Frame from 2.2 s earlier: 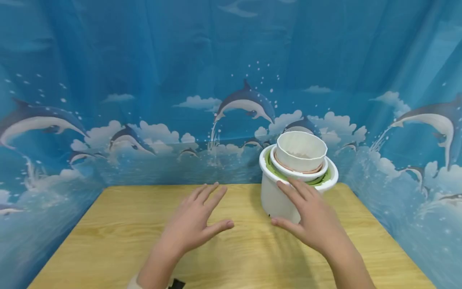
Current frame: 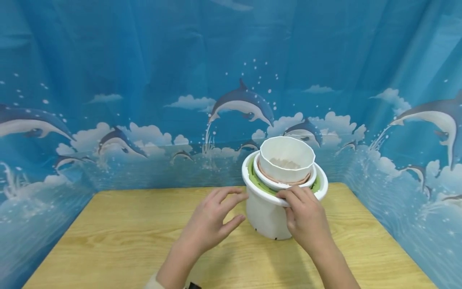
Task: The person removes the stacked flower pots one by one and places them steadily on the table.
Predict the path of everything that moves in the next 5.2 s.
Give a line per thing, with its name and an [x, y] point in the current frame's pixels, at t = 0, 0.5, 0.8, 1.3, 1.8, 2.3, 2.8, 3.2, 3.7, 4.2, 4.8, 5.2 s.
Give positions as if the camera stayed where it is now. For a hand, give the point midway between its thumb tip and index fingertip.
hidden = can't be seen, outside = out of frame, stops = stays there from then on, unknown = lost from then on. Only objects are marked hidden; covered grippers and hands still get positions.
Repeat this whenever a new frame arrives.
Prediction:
large white flower pot: [276, 211] [266, 219] [262, 222] [256, 230] [248, 239] [243, 247] [241, 250] [243, 251] [239, 254] [237, 252] [231, 260] [233, 259]
green flower pot: [269, 190] [258, 197] [256, 200] [251, 209] [243, 219] [243, 229] [242, 232] [246, 232] [239, 235] [238, 233] [227, 242] [234, 242]
medium white round flower pot: [283, 186] [274, 192] [269, 195] [258, 200] [249, 209] [245, 218] [243, 220] [244, 220] [239, 223] [236, 222] [233, 230] [234, 230]
peach faceted flower pot: [288, 183] [277, 188] [273, 191] [264, 196] [253, 204] [247, 213] [246, 215] [246, 215] [241, 218] [236, 215] [233, 224] [233, 224]
small white faceted flower pot: [287, 160] [277, 164] [273, 166] [263, 170] [253, 176] [245, 181] [242, 183] [242, 183] [239, 185] [234, 183] [232, 190] [231, 190]
left hand: [247, 207] [251, 210] [250, 211] [246, 217] [237, 225] [224, 232] [221, 237] [235, 244] [233, 242] [221, 241] [212, 248] [211, 248]
right hand: [282, 201] [272, 207] [268, 210] [257, 217] [248, 227] [257, 238] [259, 240] [260, 239] [245, 244] [260, 236] [240, 252] [255, 212]

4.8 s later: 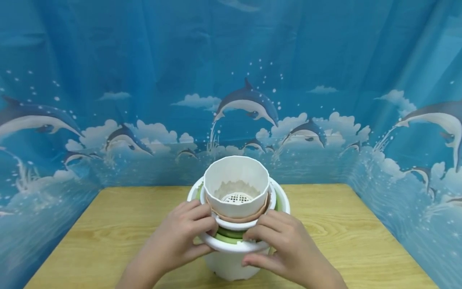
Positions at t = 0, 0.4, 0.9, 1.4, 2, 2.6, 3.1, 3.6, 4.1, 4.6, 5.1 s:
peach faceted flower pot: [238, 220] [239, 197] stops
small white faceted flower pot: [237, 186] [236, 186] [240, 186] [239, 186] [241, 186] [256, 171] [285, 159] [307, 155] [305, 175] [314, 187] [317, 192]
right hand: [244, 248] [259, 208] [263, 200] [261, 201] [257, 208] [279, 204] [308, 198] [318, 184] [312, 187] [315, 193] [316, 197]

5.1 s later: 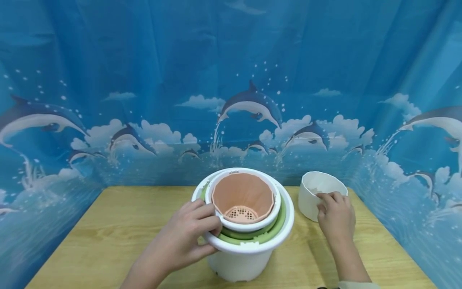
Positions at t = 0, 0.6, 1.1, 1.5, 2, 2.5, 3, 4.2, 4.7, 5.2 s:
peach faceted flower pot: [243, 198] [243, 198] [243, 198] [243, 198] [243, 198] [243, 198] [243, 198] [243, 198] [244, 196] [248, 190]
small white faceted flower pot: [321, 194] [329, 191] [334, 187] stops
right hand: [319, 200] [326, 198] [322, 199] [324, 198] [317, 186] [284, 197] [260, 222] stops

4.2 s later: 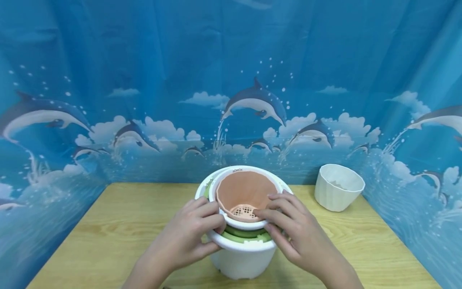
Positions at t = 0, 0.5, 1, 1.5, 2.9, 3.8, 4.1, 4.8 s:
peach faceted flower pot: [247, 197] [248, 194] [252, 188] [254, 188] [269, 174] [295, 162] [306, 158] [321, 157]
right hand: [260, 221] [260, 221] [263, 222] [268, 218] [291, 207] [319, 199] [326, 193] [334, 183]

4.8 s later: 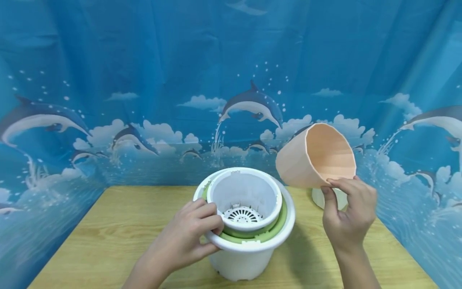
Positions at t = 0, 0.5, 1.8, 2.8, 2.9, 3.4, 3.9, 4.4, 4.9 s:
peach faceted flower pot: [315, 157] [311, 160] [296, 180] [297, 189] [297, 188] [297, 188] [297, 188] stops
right hand: [328, 183] [323, 181] [301, 193] [299, 198] stops

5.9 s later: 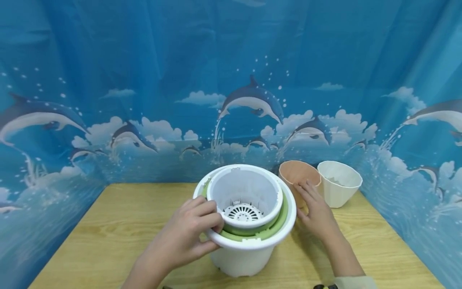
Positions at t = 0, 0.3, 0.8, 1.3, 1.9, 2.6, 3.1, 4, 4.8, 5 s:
medium white round flower pot: [244, 199] [244, 199] [244, 199] [244, 199] [244, 198] [244, 197] [246, 198] [247, 194] [251, 190] [250, 190]
right hand: [295, 197] [294, 196] [292, 184] [262, 214] [260, 220] [255, 221] [263, 220] [264, 214] [268, 213] [269, 212]

